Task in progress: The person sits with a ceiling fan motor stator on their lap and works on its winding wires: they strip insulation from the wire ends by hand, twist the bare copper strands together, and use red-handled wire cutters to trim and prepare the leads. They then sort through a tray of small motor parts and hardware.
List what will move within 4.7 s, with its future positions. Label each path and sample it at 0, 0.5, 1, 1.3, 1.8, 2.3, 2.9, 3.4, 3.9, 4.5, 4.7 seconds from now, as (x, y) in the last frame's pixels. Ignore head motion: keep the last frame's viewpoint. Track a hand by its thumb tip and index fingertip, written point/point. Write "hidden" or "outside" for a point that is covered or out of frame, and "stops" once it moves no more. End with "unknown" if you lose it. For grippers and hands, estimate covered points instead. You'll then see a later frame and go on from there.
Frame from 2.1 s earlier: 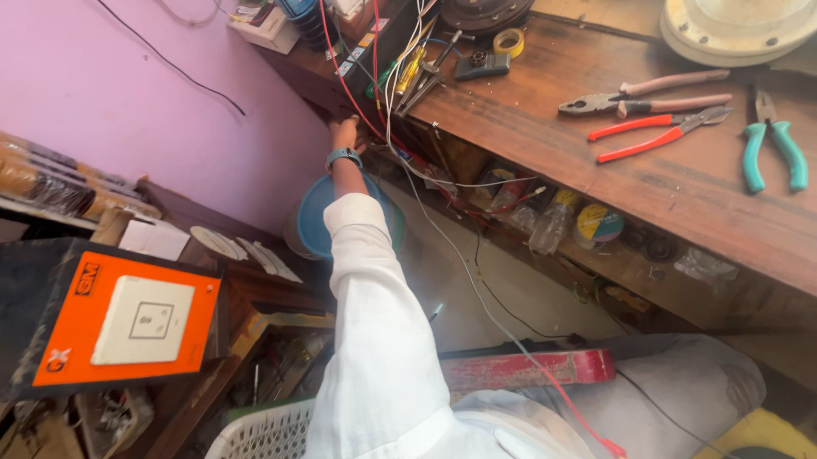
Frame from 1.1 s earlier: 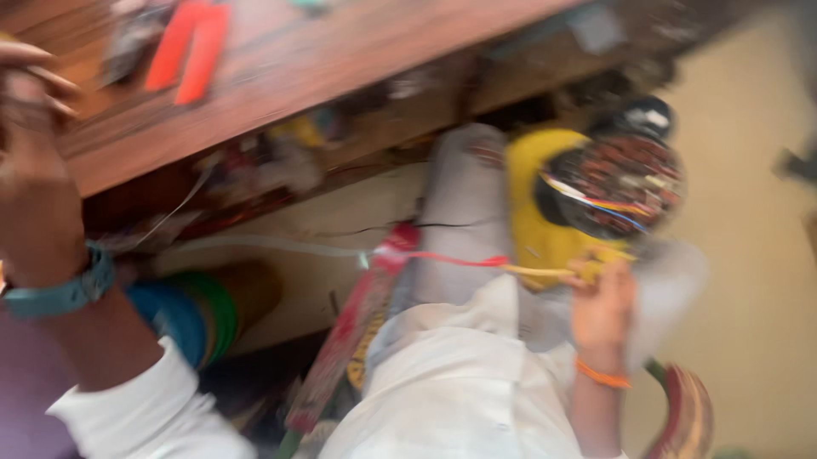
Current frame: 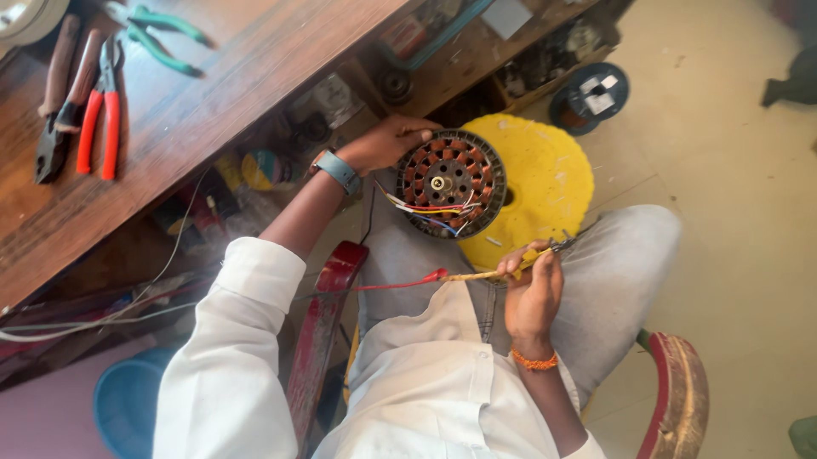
round fan motor stator with copper windings: (451, 184) (468, 208) (474, 205) stops
yellow-handled electrode clamp with cable: (531, 258) (530, 250) (525, 256) (534, 251) (553, 237) (539, 257) (538, 259) (536, 257) (544, 255) (547, 246) (548, 241)
left hand: (444, 129)/(456, 127) (448, 159)/(457, 151) (472, 249)/(476, 234) (494, 248)/(500, 228) (510, 235)/(518, 209) (508, 234)/(518, 218) (501, 235)/(504, 212) (512, 242)/(520, 224) (522, 248)/(520, 222) (507, 245)/(503, 231) (509, 244)/(501, 233)
right hand: (554, 248)/(532, 237) (540, 245)/(524, 230) (507, 240)/(508, 236) (519, 234)/(516, 241) (534, 223)/(527, 231) (547, 253)/(538, 222) (541, 256)/(529, 243) (550, 257)/(531, 240) (549, 261)/(534, 248) (543, 247)/(531, 243) (528, 237)/(522, 227)

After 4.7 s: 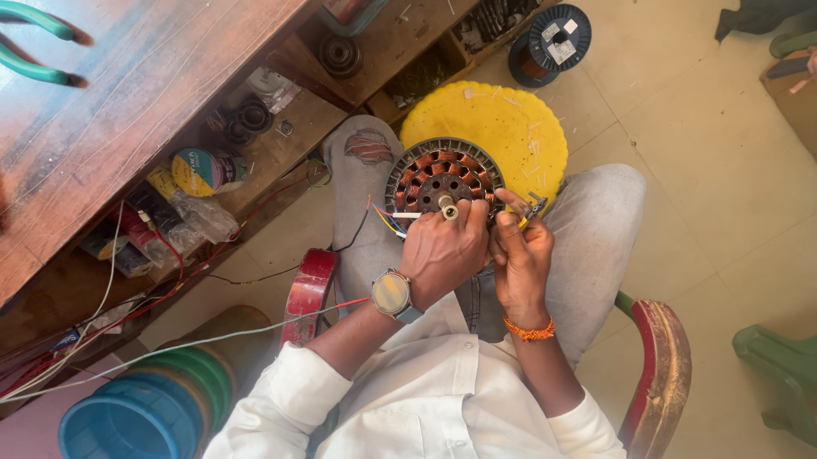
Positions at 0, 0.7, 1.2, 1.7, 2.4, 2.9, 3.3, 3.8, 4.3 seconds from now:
yellow-handled electrode clamp with cable: (525, 218) (527, 223) (528, 225) (530, 238) (526, 239) stops
left hand: (485, 228)/(476, 217) (484, 222)/(484, 204) (472, 234)/(490, 208) (479, 242)/(490, 200) (469, 231)/(483, 199) (481, 241)/(488, 202) (494, 247)/(492, 207) (494, 238)/(487, 208) (487, 230)/(486, 207)
right hand: (504, 217)/(496, 205) (502, 220)/(499, 226) (506, 218)/(502, 224) (527, 236)/(515, 209) (528, 230)/(511, 226) (522, 237)/(508, 237) (519, 236)/(508, 237) stops

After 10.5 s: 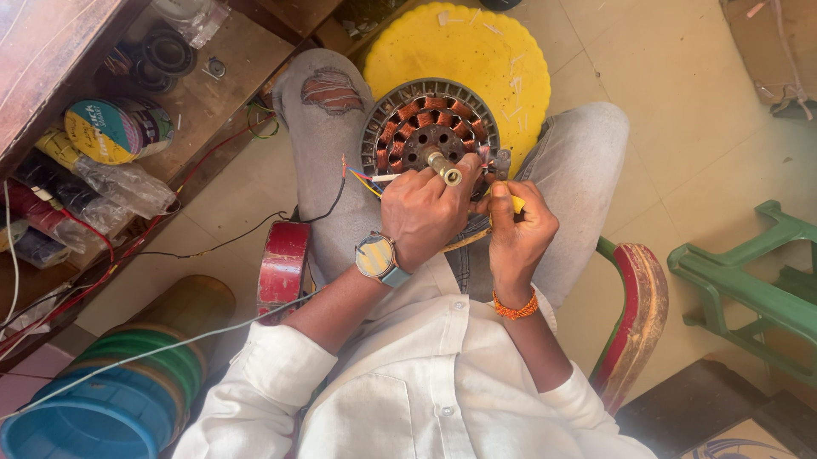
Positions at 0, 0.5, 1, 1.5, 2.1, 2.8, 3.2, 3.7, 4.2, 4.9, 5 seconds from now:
yellow-handled electrode clamp with cable: (503, 189) (502, 190) (491, 188) (476, 184) (495, 182) (489, 180) (490, 177) (500, 179) stops
left hand: (472, 176)/(473, 154) (463, 191)/(465, 177) (443, 199)/(450, 181) (439, 202)/(466, 175) (469, 164)/(479, 152) (456, 167)/(471, 148) (467, 168)/(470, 155) (478, 177)/(470, 163) (479, 191)/(470, 163) (478, 182)/(467, 167) (478, 183)/(467, 168)
right hand: (497, 184)/(488, 186) (504, 182)/(485, 174) (503, 180)/(482, 169) (490, 175)/(471, 167) (506, 177)/(487, 167) (488, 172)/(473, 174) (490, 173)/(475, 170) (497, 172)/(483, 170) stops

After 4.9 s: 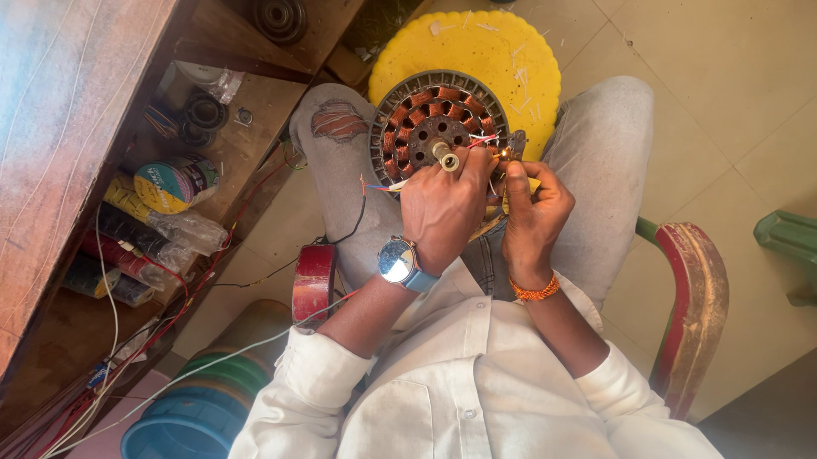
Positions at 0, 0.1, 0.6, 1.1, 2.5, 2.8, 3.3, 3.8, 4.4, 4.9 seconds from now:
yellow-handled electrode clamp with cable: (518, 173) (518, 174) (517, 174) (516, 175) (516, 177) (517, 177) (517, 180) (519, 188) (514, 195) (513, 188)
left hand: (494, 180)/(479, 167) (494, 181)/(479, 167) (492, 172)/(476, 169) (492, 169)/(476, 170) (491, 170)/(476, 169) (489, 171)/(478, 166) (480, 209)/(477, 192) (476, 198)/(484, 177) (488, 186)/(480, 175) (483, 193)/(481, 175)
right hand: (513, 167)/(502, 170) (513, 167)/(502, 169) (512, 167)/(501, 169) (511, 168)/(501, 170) (511, 169)/(501, 173) (513, 171)/(501, 174) (521, 171)/(503, 170) (519, 178)/(507, 184) (514, 186)/(503, 192) (510, 182)/(500, 190)

